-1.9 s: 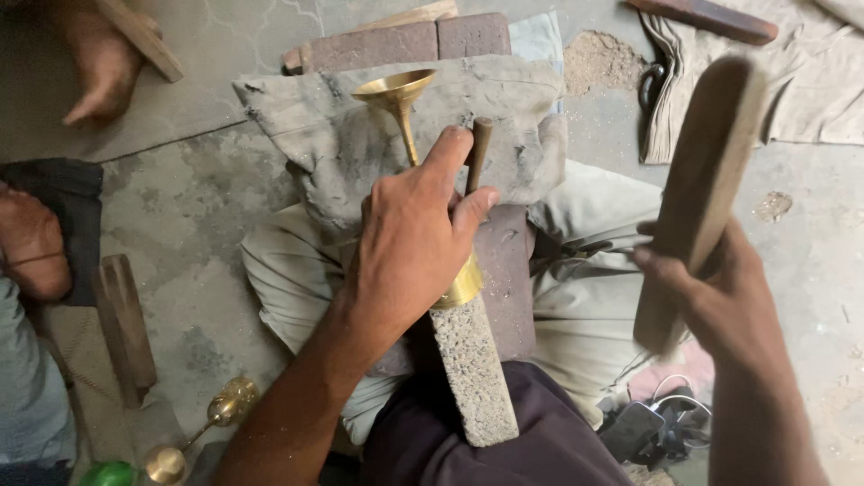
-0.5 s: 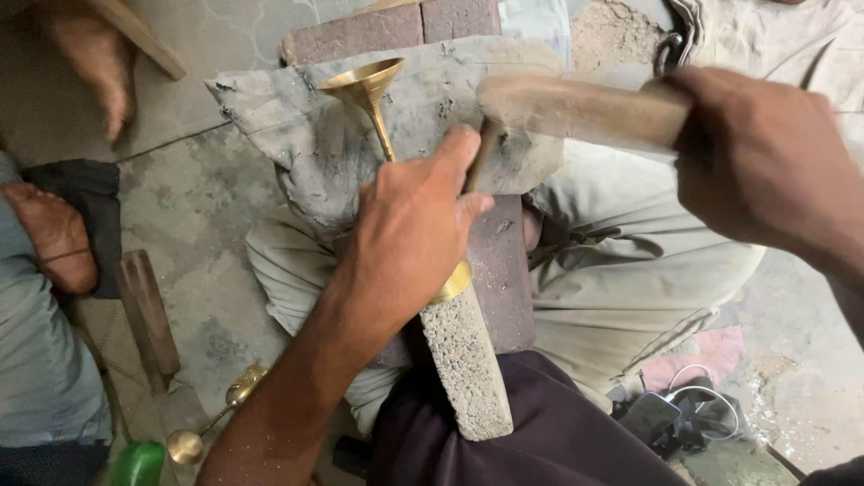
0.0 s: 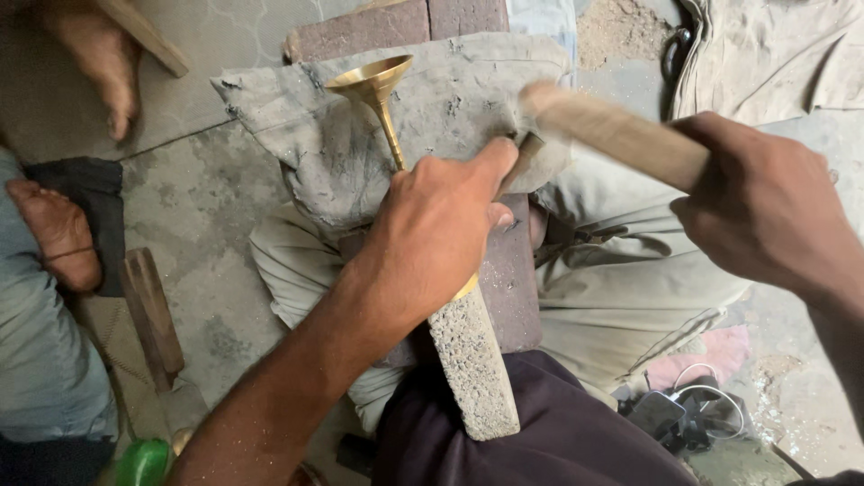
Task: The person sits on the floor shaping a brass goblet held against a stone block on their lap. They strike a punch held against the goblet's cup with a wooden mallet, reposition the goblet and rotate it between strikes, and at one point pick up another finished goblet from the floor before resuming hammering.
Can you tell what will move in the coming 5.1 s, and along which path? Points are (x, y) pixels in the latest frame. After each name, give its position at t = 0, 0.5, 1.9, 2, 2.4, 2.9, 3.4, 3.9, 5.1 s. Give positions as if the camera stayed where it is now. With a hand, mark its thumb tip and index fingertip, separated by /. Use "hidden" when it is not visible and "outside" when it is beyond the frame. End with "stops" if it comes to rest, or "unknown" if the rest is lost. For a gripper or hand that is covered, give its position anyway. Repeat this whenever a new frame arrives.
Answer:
brass goblet with a mostly plain cup: (408, 186) (405, 182) (372, 210) (374, 210) (377, 208) (372, 205) (367, 209) (354, 215) (313, 238)
flat wooden mallet: (641, 146) (663, 168) (735, 132) (763, 101) (760, 79) (672, 200) (713, 212) (765, 225) hidden
slender metal punch: (516, 165) (532, 183) (436, 231) (435, 222) (478, 205) (528, 222) (528, 234) (521, 246) (465, 278)
left hand: (507, 198)/(499, 176) (507, 209)/(516, 188) (458, 251)/(426, 198) (460, 246)/(429, 196) (481, 238)/(471, 198) (485, 217)/(522, 197) (492, 230)/(527, 211) (486, 242)/(521, 218) (456, 266)/(457, 265)
right hand: (674, 201)/(678, 131) (658, 243)/(680, 194) (704, 215)/(752, 168) (706, 192)/(735, 153) (720, 180)/(733, 158) (665, 254)/(698, 194) (667, 264)/(725, 213) (660, 269)/(718, 227) (711, 294)/(763, 249)

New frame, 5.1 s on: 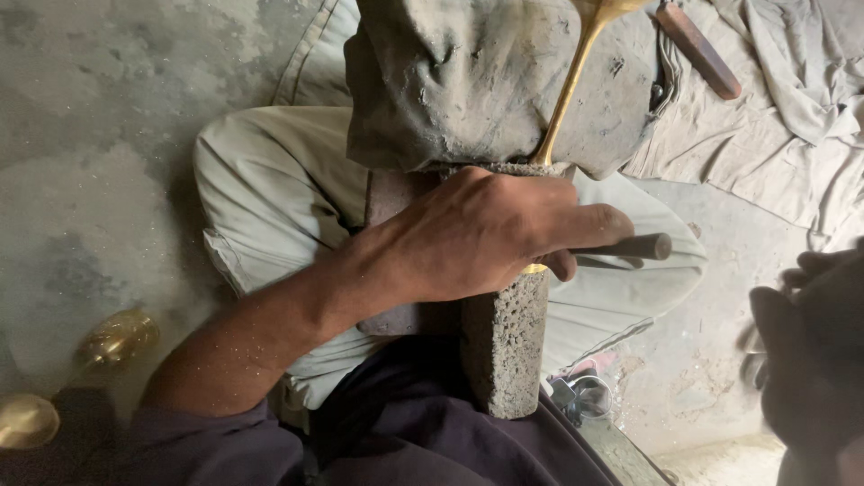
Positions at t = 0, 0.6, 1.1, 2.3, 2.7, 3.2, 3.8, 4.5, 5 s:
brass goblet with a mostly plain cup: (544, 155) (542, 165) (554, 150) (554, 147) (551, 151) (548, 154) (546, 157) (561, 144) (565, 140)
flat wooden mallet: hidden (583, 149) (639, 160) outside outside outside outside (678, 142) (861, 77)
slender metal punch: (614, 247) (398, 211) (470, 160) (488, 125) (486, 129) (474, 174) (473, 190) (523, 185) (562, 181)
left hand: (581, 233)/(633, 232) (442, 226)/(418, 198) (501, 183)/(482, 152) (528, 155)/(497, 141) (527, 159)/(494, 151) (521, 190)/(488, 188) (517, 204)/(491, 206) (510, 217)/(479, 205) (579, 224)/(570, 173)
right hand: (741, 301)/(800, 272) (550, 240)/(584, 177) (595, 226)/(607, 190) (671, 29)/outside outside outside (714, 54)/outside (786, 103)/(798, 3) (826, 125)/(827, 45)

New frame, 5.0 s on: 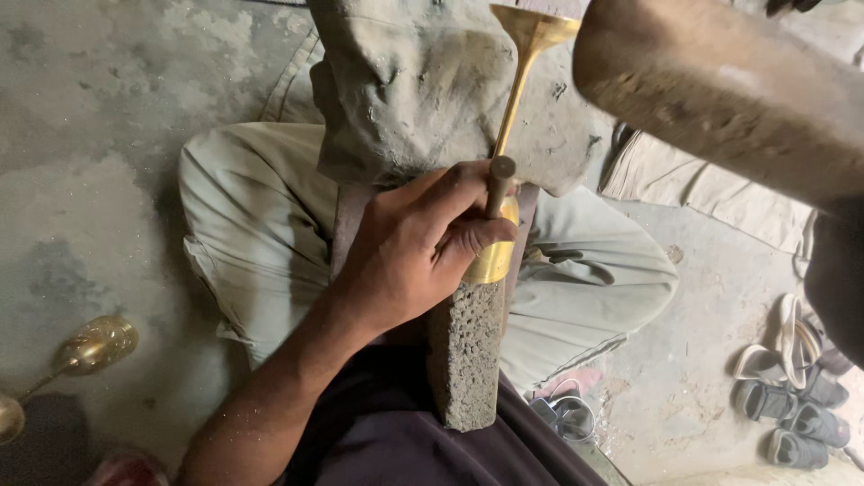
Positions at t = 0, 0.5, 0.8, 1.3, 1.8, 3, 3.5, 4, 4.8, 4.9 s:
brass goblet with a mostly plain cup: (499, 155) (497, 172) (503, 195) (505, 198) (503, 148) (510, 178) (504, 176) (496, 242) (508, 228) (515, 219)
flat wooden mallet: (736, 101) (691, 85) (628, 134) (598, 139) (595, 195) (760, 261) (772, 193) (515, 164) (675, 144) (706, 135)
slender metal punch: (497, 193) (480, 202) (474, 210) (446, 225) hidden (414, 235) (454, 215) (470, 221) (494, 229) (504, 217)
left hand: (513, 233)/(503, 186) (510, 234)/(486, 204) (503, 231)/(478, 213) (486, 242)/(460, 222) (481, 260)/(452, 253) (464, 239)/(445, 236) (493, 229)/(468, 210) (472, 231)/(450, 228) (514, 249)/(497, 218) (521, 246)/(509, 204)
right hand: (717, 144)/(702, 73) (739, 142)/(716, 73) (759, 128)/(724, 66) (754, 91)/(705, 12) (751, 135)/(739, 78) (766, 223)/(754, 201) (751, 211)/(745, 183) (687, 165)/(683, 131) (743, 149)/(744, 100) (753, 144)/(753, 93)

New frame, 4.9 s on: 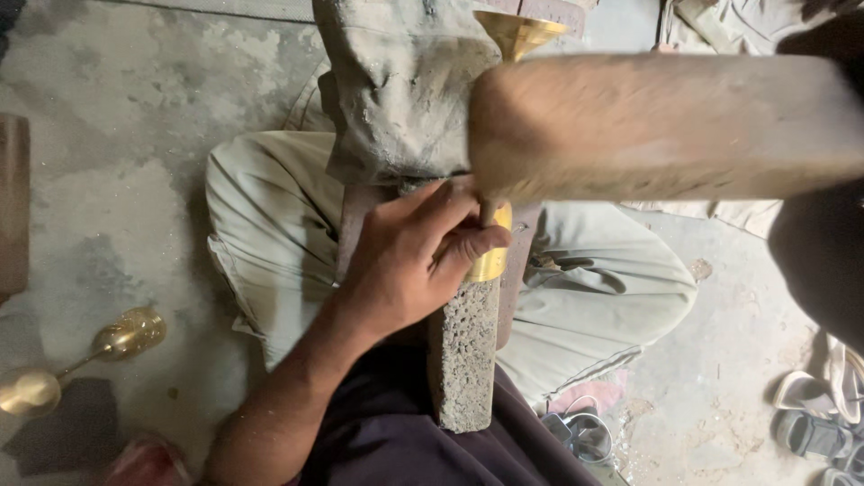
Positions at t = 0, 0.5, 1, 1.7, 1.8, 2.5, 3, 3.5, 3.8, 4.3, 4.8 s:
brass goblet with a mostly plain cup: (499, 216) (492, 212) (480, 174) (474, 168) (473, 170) (492, 171) (493, 199) (498, 201) (497, 189) (496, 169) (498, 162)
flat wooden mallet: (675, 128) (633, 140) (555, 232) (534, 235) (531, 236) (601, 228) (605, 100) (589, 97) (610, 84) (643, 86) (693, 214)
slender metal punch: (487, 213) (453, 208) (421, 204) (408, 196) (407, 198) (416, 184) (427, 196) (449, 197) (463, 188) (487, 203) (524, 196)
left hand: (503, 243)/(492, 201) (497, 243)/(476, 217) (431, 221)/(421, 190) (424, 220)/(421, 193) (424, 222)/(420, 196) (459, 201)/(425, 173) (473, 209)/(438, 204) (485, 204)/(456, 197) (502, 202)/(471, 198) (521, 220)/(490, 211) (532, 239)/(529, 204)
right hand: (721, 136)/(717, 85) (735, 128)/(734, 74) (488, 282)/(509, 226) (454, 277)/(515, 231) (447, 274)/(516, 233) (574, 260)/(581, 243) (757, 100)/outside (720, 59)/outside (778, 50)/outside (792, 115)/(779, 30) (808, 223)/(808, 166)

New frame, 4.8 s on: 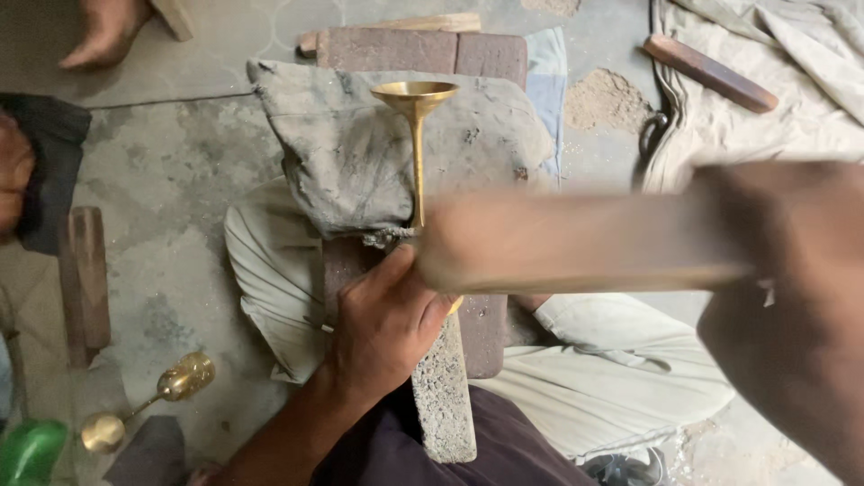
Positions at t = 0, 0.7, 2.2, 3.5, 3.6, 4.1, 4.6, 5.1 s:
brass goblet with a mostly plain cup: (420, 213) (419, 198) (410, 205) (405, 224) (406, 227) (415, 229) (414, 225) (419, 239)
flat wooden mallet: (614, 243) (648, 322) (644, 295) (750, 295) (705, 254) (382, 198) (384, 157) (484, 190)
slender metal punch: (448, 242) (497, 227) (463, 256) (364, 237) (366, 243) (360, 252) (377, 247) (392, 254)
left hand: (464, 281)/(452, 249) (487, 262)/(499, 214) (448, 276)/(475, 233) (395, 256)/(377, 229) (395, 259)/(376, 233) (398, 260)/(379, 254) (413, 260)/(394, 253) (425, 259)/(404, 257)
right hand: (737, 242)/(713, 186) (613, 356)/(646, 321) (667, 333)/(690, 305) (699, 353)/(771, 305) (705, 311)/(751, 265) (504, 167)/(463, 110) (565, 148)/(491, 78) (614, 161)/(561, 106)

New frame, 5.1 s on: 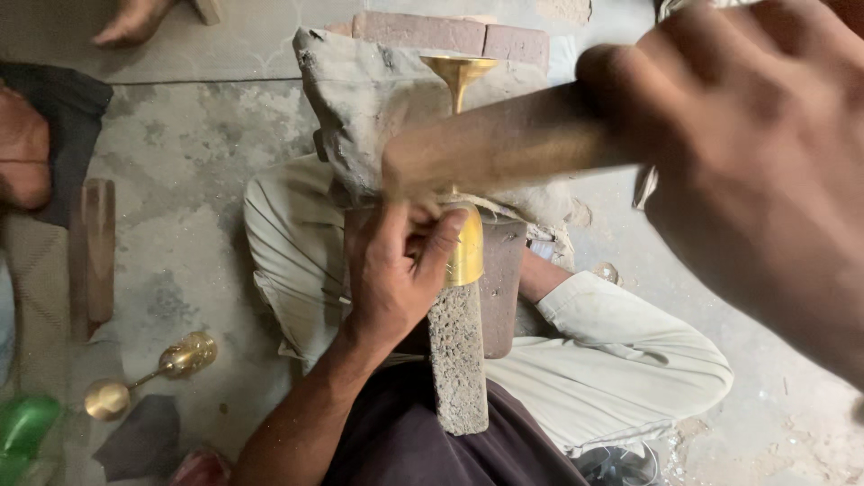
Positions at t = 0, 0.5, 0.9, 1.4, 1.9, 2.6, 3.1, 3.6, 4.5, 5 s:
brass goblet with a mostly plain cup: (456, 196) (462, 192) (457, 182) (455, 175) (455, 166) (454, 160) (453, 165) (449, 170) (436, 177) (443, 179)
flat wooden mallet: (533, 135) (568, 158) (661, 105) (737, 277) (739, 273) (645, 240) (619, 268) (645, 284) (732, 269) (710, 76)
slender metal punch: (429, 209) (453, 220) (477, 216) (436, 166) (521, 198) (510, 204) (487, 223) (478, 226) (405, 181) (439, 169)
left hand: (462, 214)/(440, 214) (483, 226)/(458, 214) (498, 234)/(479, 209) (475, 200)/(464, 157) (509, 231)/(538, 166) (489, 228)/(526, 180) (470, 241)/(521, 196) (462, 245)/(507, 200) (431, 207)/(424, 184) (458, 201)/(447, 160)
right hand: (654, 108)/(614, 52) (697, 145)/(666, 85) (741, 179)/(719, 114) (707, 306)/(748, 258) (684, 313)/(743, 278) (691, 286)/(712, 244) (679, 307)/(700, 256) (676, 310)/(706, 273) (682, 322)/(753, 276) (712, 162)/(734, 110)

